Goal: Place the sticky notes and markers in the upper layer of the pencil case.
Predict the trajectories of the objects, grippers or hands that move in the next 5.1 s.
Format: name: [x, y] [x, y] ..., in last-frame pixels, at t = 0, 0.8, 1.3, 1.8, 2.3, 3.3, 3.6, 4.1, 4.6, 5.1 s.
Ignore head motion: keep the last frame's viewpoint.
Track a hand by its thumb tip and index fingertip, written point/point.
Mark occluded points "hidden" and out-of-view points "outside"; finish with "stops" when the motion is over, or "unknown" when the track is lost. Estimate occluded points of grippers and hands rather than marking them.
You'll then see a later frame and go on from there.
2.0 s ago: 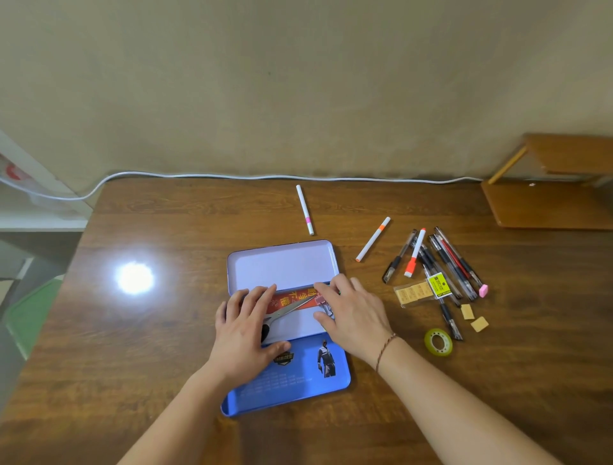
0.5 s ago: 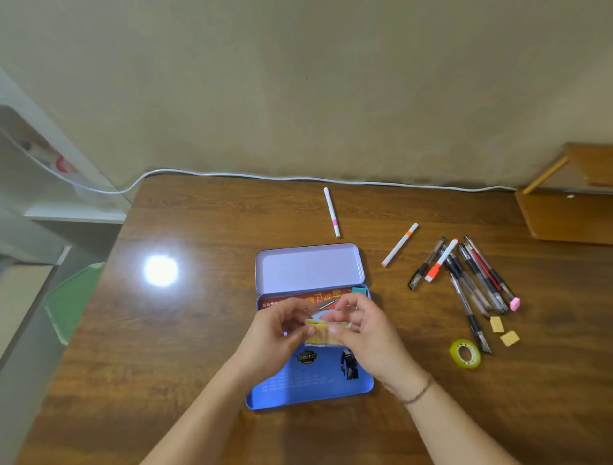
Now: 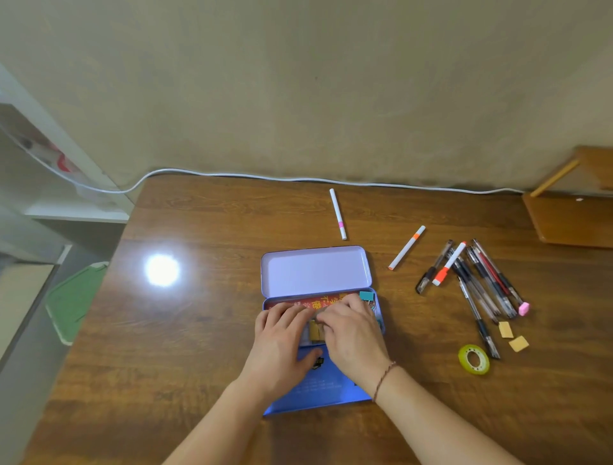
yellow sticky note pack: [317, 332] [334, 330] stops
white marker with orange band: [407, 247] [404, 252] [302, 292] [301, 298] stops
white marker with pink band: [338, 214] [338, 214] [338, 214] [338, 214] [337, 212] [303, 303] stops
white marker with red cap: [449, 264] [449, 264] [449, 264] [449, 264] [449, 264] [449, 264] [449, 264] [454, 253] [356, 281] [318, 308]
left hand: [319, 350]/[314, 312] [279, 307]/[274, 288] [268, 298]/[276, 287] [273, 304]/[281, 289] [282, 304]/[285, 291] [287, 299]/[287, 291] [290, 304]/[287, 292] [287, 298]/[287, 289] [273, 305]/[282, 293] [288, 308]/[286, 295]
right hand: [325, 323]/[315, 320] [420, 253]/[404, 238] [333, 287]/[330, 284] [300, 301]/[306, 291] [333, 226]/[347, 223] [324, 303]/[329, 295] [324, 302]/[330, 297] [431, 269]/[438, 274] [384, 291]/[374, 278] [346, 309]/[340, 302]

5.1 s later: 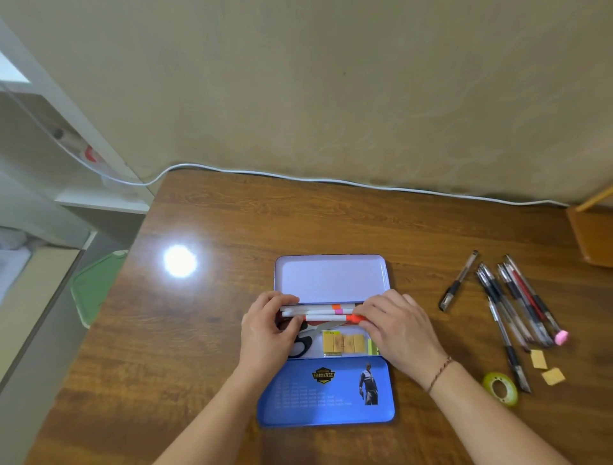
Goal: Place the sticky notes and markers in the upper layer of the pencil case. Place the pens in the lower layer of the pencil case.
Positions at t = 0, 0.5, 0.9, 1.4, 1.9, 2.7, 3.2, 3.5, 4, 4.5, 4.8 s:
blue pencil case tray: [326, 391] [326, 391] [326, 391] [326, 391] [326, 391] [326, 391] [326, 391] [326, 391] [324, 394] [373, 413] [413, 420]
left hand: [300, 316]/[299, 302] [301, 315]/[299, 302] [300, 316]/[299, 303] [303, 317]/[300, 302] [303, 316]/[300, 302] [282, 310]/[279, 288] [280, 313]/[286, 302] [282, 352]/[280, 330] [292, 441]/[266, 361] outside/[315, 385] outside/[349, 384]
right hand: [361, 323]/[355, 314] [351, 333]/[347, 321] [352, 335]/[349, 325] [362, 329]/[354, 323] [359, 329]/[348, 320] [415, 314]/[409, 300] [441, 376]/[438, 365] [474, 403]/[471, 394] [398, 406]/[398, 399] [473, 384]/[477, 387] [511, 344]/[516, 344]

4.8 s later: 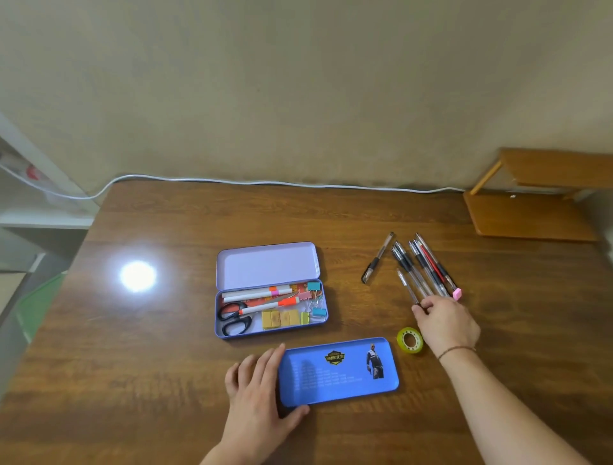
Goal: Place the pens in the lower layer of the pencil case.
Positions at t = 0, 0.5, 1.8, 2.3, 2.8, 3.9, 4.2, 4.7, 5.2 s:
blue pencil case tray: [337, 372] [360, 369] [360, 369] [360, 369] [360, 369] [360, 369] [360, 369] [363, 361] [360, 362]
black gel pen: [412, 294] [357, 357] [355, 343] stops
black gel pen: [412, 273] [412, 273] [344, 356] [344, 351] stops
black gel pen: [377, 258] [377, 258] [377, 258] [370, 268] [353, 367] [349, 355] stops
black gel pen: [415, 268] [415, 268] [415, 268] [415, 268] [415, 268] [361, 370] [367, 359] stops
black gel pen: [426, 269] [426, 269] [426, 269] [426, 269] [426, 269] [426, 269] [426, 269] [405, 273] [354, 376]
left hand: [307, 420]/[284, 352] [351, 409]/[321, 351] [332, 363]/[328, 347] [327, 359]/[325, 348] [337, 368]/[325, 337] [313, 349]/[325, 342] [346, 384]/[330, 347] [336, 366]/[329, 342] [348, 380]/[329, 343]
right hand: [415, 302]/[421, 302] [364, 350]/[366, 343] [360, 350]/[366, 345] [377, 281]/[377, 281] [368, 362]/[368, 355] [368, 374]/[375, 365] [417, 299]/[420, 292] [421, 290]/[424, 289] [378, 354]/[382, 347]

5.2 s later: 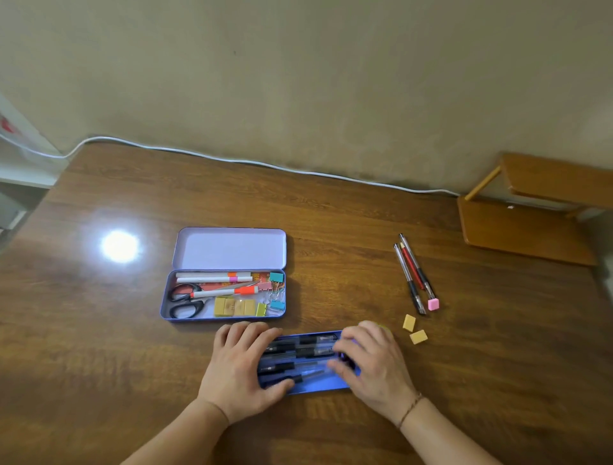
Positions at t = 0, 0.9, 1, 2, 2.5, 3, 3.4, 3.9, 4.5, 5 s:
black gel pen: [410, 280] [315, 384] [304, 389] stops
black gel pen: [419, 268] [419, 268] [419, 268] [302, 377] stops
left hand: [292, 381]/[281, 339] [296, 379]/[279, 328] [295, 384]/[281, 329] [268, 355]/[277, 335] [270, 353]/[272, 337] [264, 350]/[268, 345] [264, 348]/[267, 340] [265, 349]/[268, 341] stops
right hand: [330, 357]/[336, 350] [321, 379]/[327, 364] [356, 322]/[359, 313] [322, 388]/[324, 387] [330, 342]/[336, 341] [337, 340]/[338, 339] [338, 344]/[337, 342] [332, 352]/[330, 350] [330, 347]/[332, 347] [335, 359]/[335, 360]

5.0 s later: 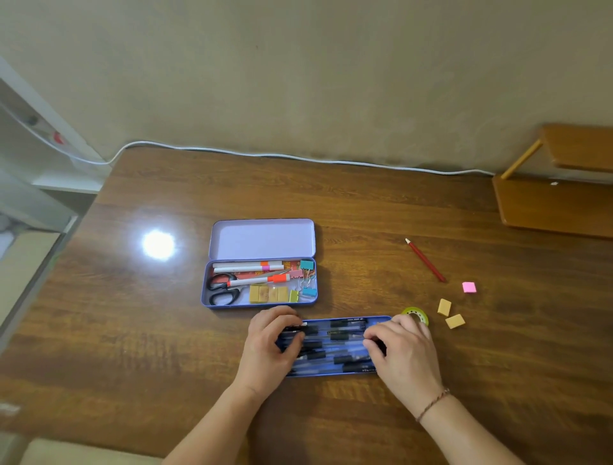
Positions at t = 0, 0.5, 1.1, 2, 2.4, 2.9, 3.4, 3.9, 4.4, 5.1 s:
black gel pen: [340, 368] [340, 368] [340, 368] [340, 368] [340, 368] [340, 368] [340, 368] [337, 370] [387, 359] [331, 385]
left hand: [303, 334]/[302, 323] [294, 344]/[298, 322] [298, 360]/[298, 325] [291, 350]/[298, 315] [298, 351]/[297, 315] [296, 350]/[299, 316] [300, 354]/[298, 316] [300, 352]/[296, 313] [301, 357]/[297, 315] [317, 378]/[310, 365]
right hand: [368, 344]/[368, 344] [363, 340]/[364, 341] [374, 357]/[377, 353] [366, 342]/[368, 347] [368, 361]/[371, 358] [367, 344]/[370, 356] [363, 349]/[371, 354] [366, 381]/[368, 370] [430, 329]/[418, 328] [338, 398]/[339, 388]

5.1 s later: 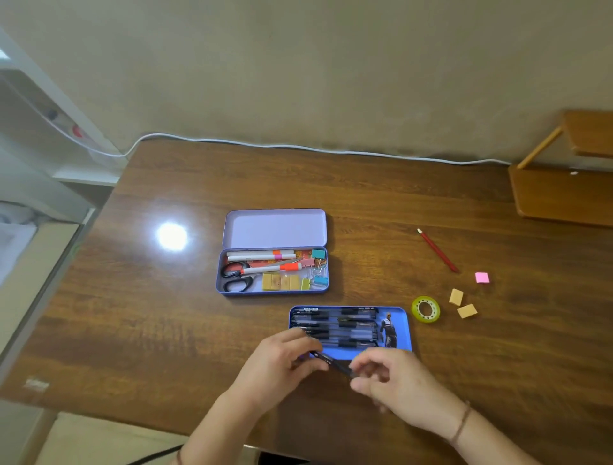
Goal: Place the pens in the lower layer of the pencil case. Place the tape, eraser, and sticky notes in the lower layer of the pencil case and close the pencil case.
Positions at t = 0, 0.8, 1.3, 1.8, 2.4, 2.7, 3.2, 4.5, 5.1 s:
black gel pen: [343, 368] [335, 350] [333, 348] [332, 343] [332, 343] [332, 343] hidden hidden hidden
red pencil: [438, 250] [438, 250] [438, 250] [438, 250] [350, 335] [329, 351] [304, 350] stops
yellow tape roll: [425, 309] [425, 309] [425, 309] [425, 309] [425, 309] [425, 309] [428, 308] [393, 319] [393, 319]
tan eraser: [456, 297] [456, 297] [456, 297] [456, 297] [456, 297] [456, 297] [456, 297] [450, 308] [404, 341]
left hand: [329, 362]/[322, 350] [309, 349]/[308, 342] [311, 350]/[310, 340] [311, 347]/[309, 337] [312, 339]/[302, 308] [297, 329]/[297, 308] [383, 354]/[375, 310] [383, 351]/[373, 297] [381, 350]/[371, 291]
right hand: [349, 381]/[350, 372] [360, 356]/[362, 345] [350, 353]/[356, 351] [414, 281]/[417, 276] [367, 336]/[366, 337] [345, 361]/[338, 351] [421, 324]/[424, 295] [440, 313]/[441, 300] [417, 341]/[397, 333]

